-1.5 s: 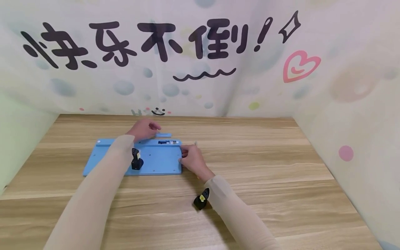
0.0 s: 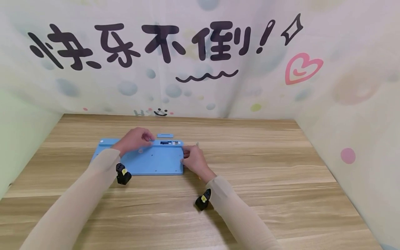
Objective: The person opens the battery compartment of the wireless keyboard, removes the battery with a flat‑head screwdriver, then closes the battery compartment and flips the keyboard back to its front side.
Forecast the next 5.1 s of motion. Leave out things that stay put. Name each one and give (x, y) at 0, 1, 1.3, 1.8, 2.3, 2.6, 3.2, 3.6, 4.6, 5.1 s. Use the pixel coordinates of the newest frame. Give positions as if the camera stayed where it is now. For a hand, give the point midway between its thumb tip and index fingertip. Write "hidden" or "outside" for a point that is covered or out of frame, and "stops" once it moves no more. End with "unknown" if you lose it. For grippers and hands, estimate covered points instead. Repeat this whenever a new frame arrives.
right hand: (181, 154) (181, 154) (181, 153) (183, 149) (192, 150) (197, 152) (198, 159) (196, 157) (195, 158) (196, 154)

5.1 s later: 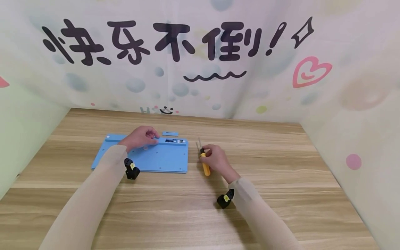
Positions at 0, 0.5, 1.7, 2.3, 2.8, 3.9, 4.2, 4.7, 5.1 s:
yellow-handled flat-head screwdriver: (204, 159) (206, 153) (205, 138) (200, 134) (194, 134) (191, 133) (189, 131) (186, 129) (182, 129)
right hand: (200, 153) (201, 148) (202, 139) (198, 134) (193, 135) (190, 134) (189, 132) (189, 123) (180, 123)

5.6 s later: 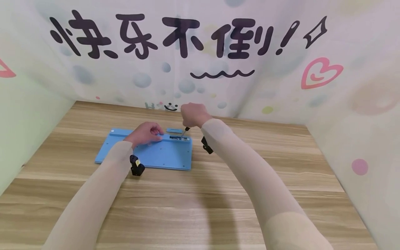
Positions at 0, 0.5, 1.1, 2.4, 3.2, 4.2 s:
yellow-handled flat-head screwdriver: (189, 127) (194, 128) (196, 130) (196, 132) (199, 138) (199, 142)
right hand: (187, 121) (196, 127) (196, 128) (196, 131) (198, 139) (199, 143)

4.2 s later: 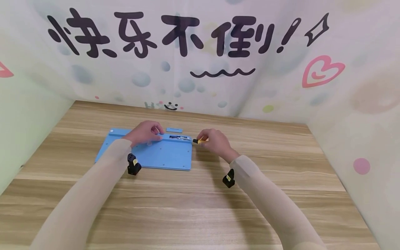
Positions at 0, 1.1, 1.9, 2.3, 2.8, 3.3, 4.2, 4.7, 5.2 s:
yellow-handled flat-head screwdriver: (199, 142) (207, 148) (217, 152) (216, 155) (216, 157) (217, 158) (213, 157) (211, 158) (206, 160)
left hand: (162, 135) (177, 139) stops
right hand: (199, 142) (203, 149) (212, 153) (212, 155) (212, 156) (213, 156) (211, 154) (211, 153) (207, 153)

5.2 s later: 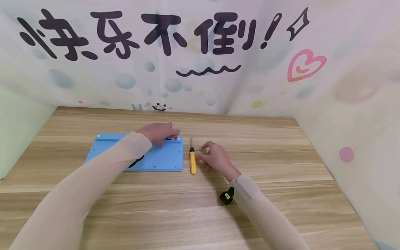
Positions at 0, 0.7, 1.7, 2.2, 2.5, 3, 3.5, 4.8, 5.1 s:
small dark battery: (169, 138) (169, 138) (168, 138) (168, 137) (168, 137) (167, 136) (163, 135) (151, 126) (146, 126)
left hand: (166, 142) (167, 142) (167, 142) (169, 140) (169, 138) (169, 138) (168, 137) (154, 129) (149, 129)
right hand: (198, 152) (190, 151) (176, 152) stops

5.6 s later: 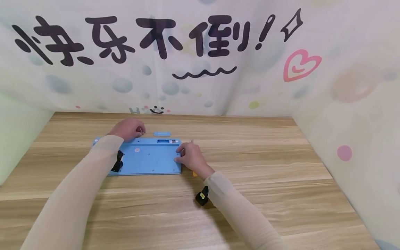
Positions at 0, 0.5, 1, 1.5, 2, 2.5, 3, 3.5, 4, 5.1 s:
right hand: (175, 156) (175, 156) (175, 156) (174, 156) (174, 156) (174, 156) (175, 154) (174, 140) (166, 130) (162, 130)

